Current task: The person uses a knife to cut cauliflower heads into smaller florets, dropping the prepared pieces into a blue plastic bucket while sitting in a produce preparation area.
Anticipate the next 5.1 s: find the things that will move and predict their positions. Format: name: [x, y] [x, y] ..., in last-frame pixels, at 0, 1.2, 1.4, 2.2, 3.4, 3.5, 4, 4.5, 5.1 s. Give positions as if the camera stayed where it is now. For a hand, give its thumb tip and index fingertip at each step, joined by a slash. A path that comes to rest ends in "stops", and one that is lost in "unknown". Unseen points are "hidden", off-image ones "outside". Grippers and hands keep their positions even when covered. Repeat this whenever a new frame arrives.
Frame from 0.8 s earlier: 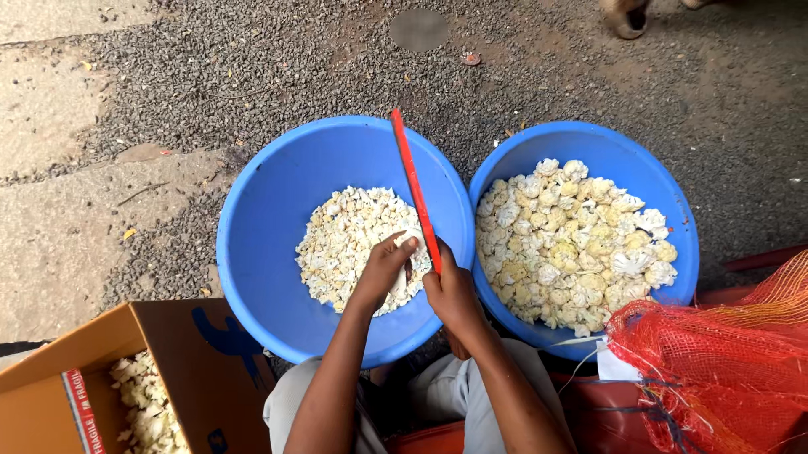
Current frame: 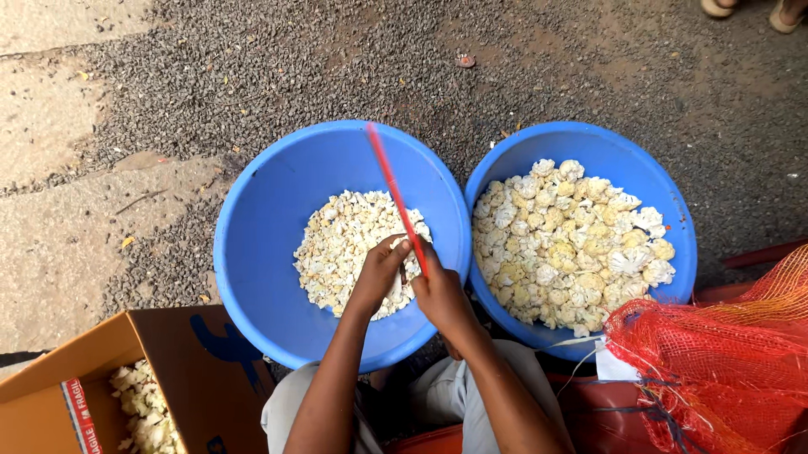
long red knife with wooden handle: [412, 235] [421, 230] [432, 229] [419, 241] [409, 237] [417, 241] [436, 240] [409, 241] [404, 236]
white cauliflower piece: [405, 253] [411, 253] [416, 264] [393, 255] [403, 257] [402, 260] [380, 252] [403, 263] [395, 255]
left hand: [408, 241]/[419, 245] [417, 246]/[425, 241] [419, 250]/[433, 246] [373, 238]/[384, 236] [393, 242]/[401, 255] [395, 244]/[400, 258] [363, 237]/[382, 252] [399, 253]/[402, 261] [395, 241]/[399, 260]
right hand: [423, 274]/[427, 238] [423, 265]/[431, 243] [425, 262]/[432, 255] [398, 267]/[403, 268] [415, 268]/[421, 252] [414, 270]/[417, 264] [419, 265]/[418, 254] [412, 270]/[418, 258] [411, 274]/[414, 247]

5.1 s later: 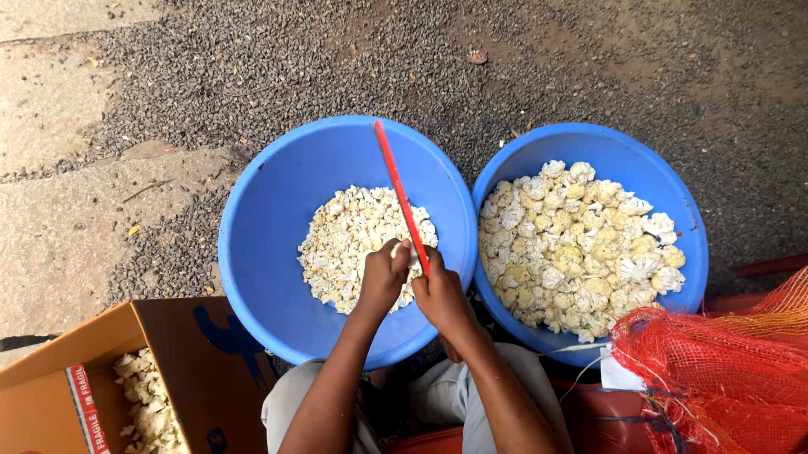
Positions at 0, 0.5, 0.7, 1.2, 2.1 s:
long red knife with wooden handle: [414, 236] [451, 235] [469, 236] [429, 226] [411, 244]
white cauliflower piece: [405, 255] [413, 250] [390, 243] [420, 254] [412, 270]
left hand: [405, 242]/[409, 260] [399, 240]/[413, 262] [376, 233]/[402, 246] [409, 243]/[425, 258] [409, 252]/[415, 274]
right hand: [420, 275]/[425, 248] [434, 263]/[434, 267] [442, 262]/[442, 264] [423, 264]/[433, 244] [419, 282]/[420, 249]

